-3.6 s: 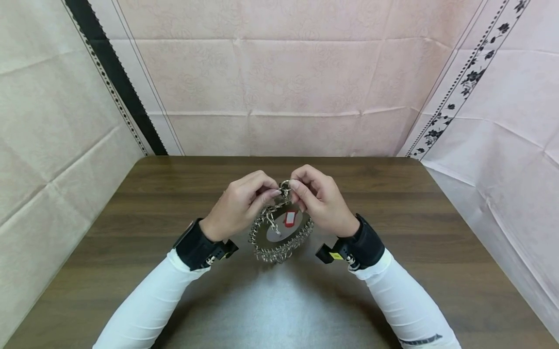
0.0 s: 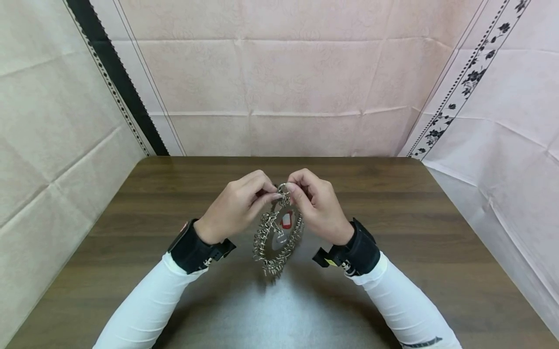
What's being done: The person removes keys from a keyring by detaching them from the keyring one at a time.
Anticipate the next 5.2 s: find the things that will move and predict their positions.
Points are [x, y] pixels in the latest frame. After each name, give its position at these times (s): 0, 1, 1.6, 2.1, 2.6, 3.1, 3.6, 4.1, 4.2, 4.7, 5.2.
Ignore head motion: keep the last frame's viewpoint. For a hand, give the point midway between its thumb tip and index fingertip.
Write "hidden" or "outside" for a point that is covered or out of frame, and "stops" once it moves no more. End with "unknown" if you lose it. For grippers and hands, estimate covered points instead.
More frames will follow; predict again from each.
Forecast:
key with black tag: hidden hidden [268, 187] [259, 187] [256, 192] [257, 199] [256, 211] stops
left hand: [273, 197] [274, 196] [261, 181] [254, 178] [252, 185] [251, 194] [249, 207] [248, 210] [248, 210] [251, 208] [271, 201]

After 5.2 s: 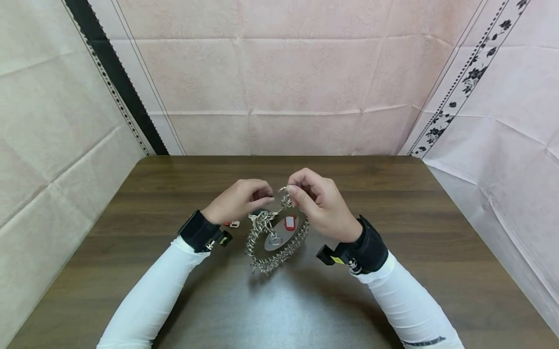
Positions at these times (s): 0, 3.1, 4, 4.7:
left hand: [271, 200] [266, 188] [271, 193] [274, 194]

